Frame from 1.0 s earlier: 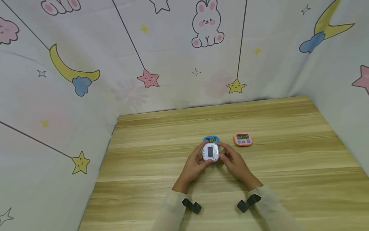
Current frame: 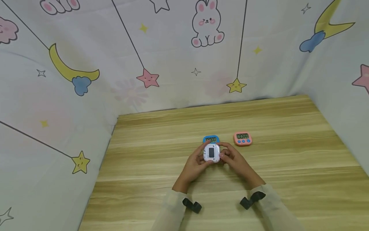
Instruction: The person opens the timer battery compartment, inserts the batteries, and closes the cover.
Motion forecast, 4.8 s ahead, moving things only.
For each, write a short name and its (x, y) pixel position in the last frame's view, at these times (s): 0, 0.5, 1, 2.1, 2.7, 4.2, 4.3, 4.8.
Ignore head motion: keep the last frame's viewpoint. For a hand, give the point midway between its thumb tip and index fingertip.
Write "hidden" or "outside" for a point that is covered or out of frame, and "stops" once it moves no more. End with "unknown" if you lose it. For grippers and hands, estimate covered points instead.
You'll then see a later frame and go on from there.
white digital timer: (212, 153) (212, 153) (211, 151) (212, 148) (213, 149) (205, 145) (203, 144) (188, 141)
left hand: (207, 150) (208, 150) (206, 149) (205, 149) (206, 148) (199, 146) (195, 145) (183, 142)
right hand: (215, 148) (215, 149) (212, 151) (214, 154) (216, 154) (206, 144) (203, 143) (190, 141)

